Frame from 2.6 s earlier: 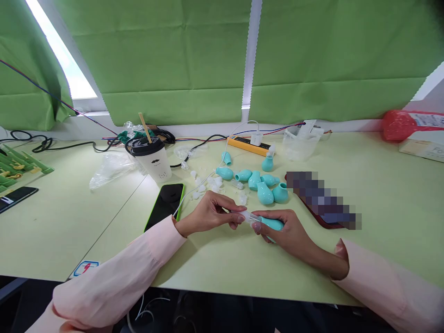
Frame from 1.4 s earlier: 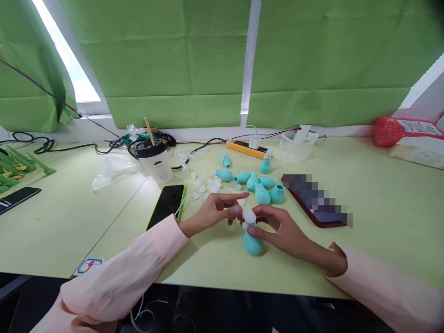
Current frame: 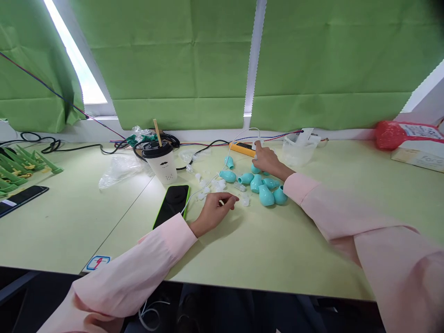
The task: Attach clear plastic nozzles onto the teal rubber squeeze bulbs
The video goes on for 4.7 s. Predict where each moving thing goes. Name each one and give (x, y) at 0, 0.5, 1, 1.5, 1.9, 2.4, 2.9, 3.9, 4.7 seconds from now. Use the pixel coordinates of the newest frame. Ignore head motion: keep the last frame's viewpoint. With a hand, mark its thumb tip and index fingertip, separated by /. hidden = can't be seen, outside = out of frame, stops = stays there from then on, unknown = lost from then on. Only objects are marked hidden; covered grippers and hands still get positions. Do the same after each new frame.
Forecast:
clear plastic nozzle base: (245, 201) (245, 201) (246, 213) (247, 228) (252, 205) (250, 205) (250, 207) (249, 208) (239, 200)
left hand: (235, 198)/(240, 205) (220, 189)/(227, 184) (224, 194)/(230, 189) (225, 197)/(224, 197) (238, 200)/(237, 200) (246, 210)/(246, 208) (244, 209)/(246, 206) (245, 215)/(247, 208) (240, 208)/(238, 199)
right hand: (255, 160)/(256, 144) (241, 179)/(237, 168) (247, 205)/(245, 202) (250, 240)/(240, 220) (256, 203)/(253, 198) (254, 203)/(248, 204) (255, 205)/(249, 209) (254, 206)/(250, 210) (277, 191)/(286, 177)

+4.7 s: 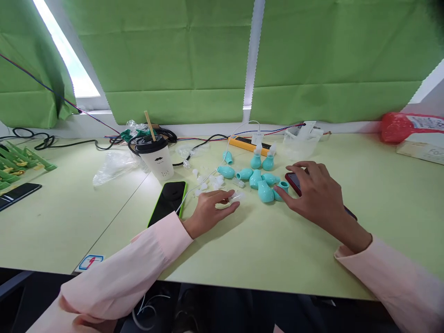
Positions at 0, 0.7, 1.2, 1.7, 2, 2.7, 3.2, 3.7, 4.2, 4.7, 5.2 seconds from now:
teal squeeze bulb: (280, 191) (270, 209) (267, 216) (265, 219) (265, 218) (263, 225) (263, 222) (268, 219) (267, 220) (263, 218) (266, 224)
clear plastic nozzle base: (237, 197) (244, 205) (245, 209) (244, 212) (245, 213) (248, 214) (257, 208) (252, 211) (253, 213) (252, 216) (251, 218)
clear plastic nozzle tip: hidden hidden hidden hidden hidden hidden hidden (239, 200) (243, 209) (243, 213) (242, 214)
left hand: (238, 206)/(235, 196) (243, 211)/(245, 197) (244, 213)/(244, 206) (246, 218)/(244, 209) (246, 220)/(244, 210) (244, 220)/(253, 209) (216, 190)/(215, 184) (235, 195)/(236, 196) (240, 212)/(242, 204) (240, 216)/(242, 207) (240, 221)/(242, 216)
right hand: (277, 188)/(287, 173) (265, 214)/(266, 204) (256, 221)/(254, 210) (254, 226)/(252, 212) (252, 223)/(253, 213) (252, 219)/(248, 219) (255, 215)/(255, 209) (254, 216)/(250, 211) (253, 220)/(247, 207) (254, 219)/(251, 207) (253, 223)/(249, 212)

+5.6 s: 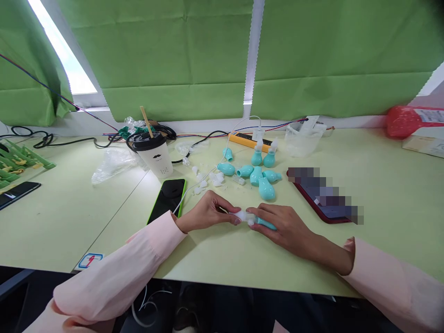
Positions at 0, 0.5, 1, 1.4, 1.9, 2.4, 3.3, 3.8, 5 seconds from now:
teal squeeze bulb: (266, 223) (267, 223) (279, 199) (284, 187) stops
clear plastic nozzle base: (250, 219) (252, 220) (288, 185) (289, 177) (293, 178) (293, 178) hidden hidden hidden
clear plastic nozzle tip: (241, 216) (242, 215) (291, 174) (291, 168) (296, 173) stops
clear plastic nozzle base: (241, 181) (241, 181) (241, 181) (241, 181) (241, 181) hidden hidden (238, 198) (241, 202)
left hand: (242, 223)/(244, 216) (243, 224)/(245, 215) (239, 202)/(241, 198) (229, 195)/(233, 192) (226, 200)/(232, 185) (221, 196)/(228, 196) (220, 198)/(228, 199) (230, 196)/(231, 195) (234, 201)/(228, 196)
right hand: (253, 224)/(247, 214) (252, 225)/(246, 215) (284, 192)/(287, 183) (286, 182)/(291, 173) (286, 179)/(294, 159) (242, 191)/(232, 189) (237, 196)/(240, 197) (239, 198)/(239, 192) (245, 206)/(242, 197)

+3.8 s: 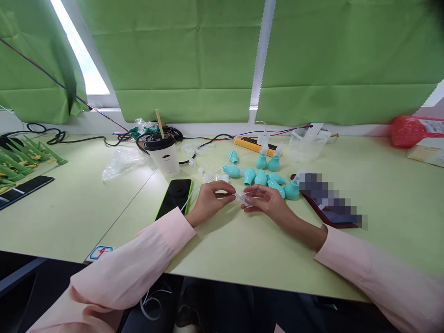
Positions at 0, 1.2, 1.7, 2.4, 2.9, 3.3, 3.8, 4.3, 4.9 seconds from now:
left hand: (236, 196)/(238, 195) (240, 201)/(234, 196) (242, 201)/(236, 198) (245, 211)/(246, 180) (241, 208)/(243, 183) (233, 199)/(232, 186) (231, 208)/(235, 196) (227, 204)/(224, 192) (232, 211)/(243, 193)
right hand: (245, 198)/(244, 193) (251, 206)/(247, 198) (250, 206)/(248, 199) (252, 200)/(251, 194) (251, 204)/(251, 195) (251, 204)/(251, 196) (250, 205)/(246, 197) (250, 203)/(244, 196) (256, 199)/(248, 193)

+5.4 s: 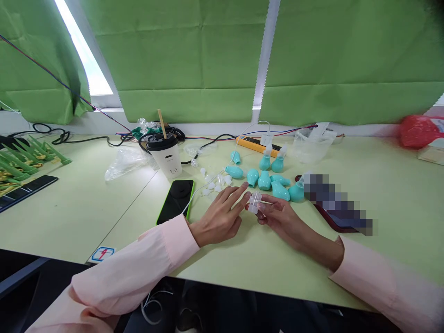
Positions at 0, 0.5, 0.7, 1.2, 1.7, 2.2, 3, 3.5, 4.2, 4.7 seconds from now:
teal squeeze bulb: (234, 172) (234, 172) (238, 174) (242, 182) (242, 197) (241, 201) (244, 204) (246, 202) (278, 212) (277, 227)
clear plastic nozzle base: (255, 203) (260, 208) (258, 211) (264, 200) (264, 205) (257, 209) (262, 208) (263, 205) (278, 190) (264, 205)
left hand: (237, 214)/(258, 197) (231, 178)/(244, 165) (234, 177)/(245, 175) (243, 180)/(239, 173) (241, 200)/(242, 190) (251, 210)/(247, 198) (254, 213)/(246, 199) (253, 212)/(248, 195) (228, 190)/(229, 188) (218, 188)/(224, 186)
right hand: (258, 205)/(252, 198) (260, 206)/(256, 199) (259, 208)/(255, 200) (265, 207)/(271, 196) (264, 213)/(264, 200) (265, 218)/(258, 211) (261, 213)/(258, 204) (263, 204)/(258, 195) (279, 189)/(267, 188) (264, 208)/(263, 210)

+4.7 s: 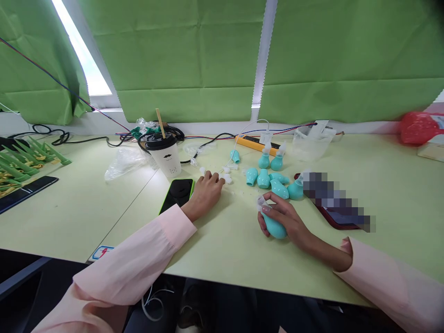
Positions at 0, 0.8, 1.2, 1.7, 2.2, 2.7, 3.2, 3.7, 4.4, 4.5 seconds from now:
teal squeeze bulb: (274, 224) (272, 221) (272, 222) (271, 224) (271, 223) (271, 218) (281, 215) (310, 148) (292, 164) (292, 164)
clear plastic nozzle base: (262, 203) (257, 212) (257, 213) (255, 217) (253, 216) (253, 212) (270, 198) (317, 134) (297, 154) (296, 154)
clear plastic nozzle tip: hidden (246, 206) (247, 210) (245, 214) (244, 214) (244, 207) (265, 190) (323, 126) (300, 147) (300, 148)
left hand: (217, 187)/(223, 185) (244, 205)/(245, 204) (246, 212)/(246, 211) (244, 221)/(244, 216) (246, 221)/(243, 217) (245, 214)/(245, 209) (234, 192)/(241, 186) (232, 191)/(237, 190) (228, 191)/(235, 191) (227, 191)/(234, 189)
right hand: (263, 206)/(262, 208) (256, 217)/(253, 207) (257, 219)/(253, 208) (255, 224)/(247, 214) (253, 223)/(246, 214) (251, 217)/(245, 210) (269, 205)/(262, 198) (321, 135)/(322, 134) (295, 159)/(298, 155) (295, 158)/(298, 155)

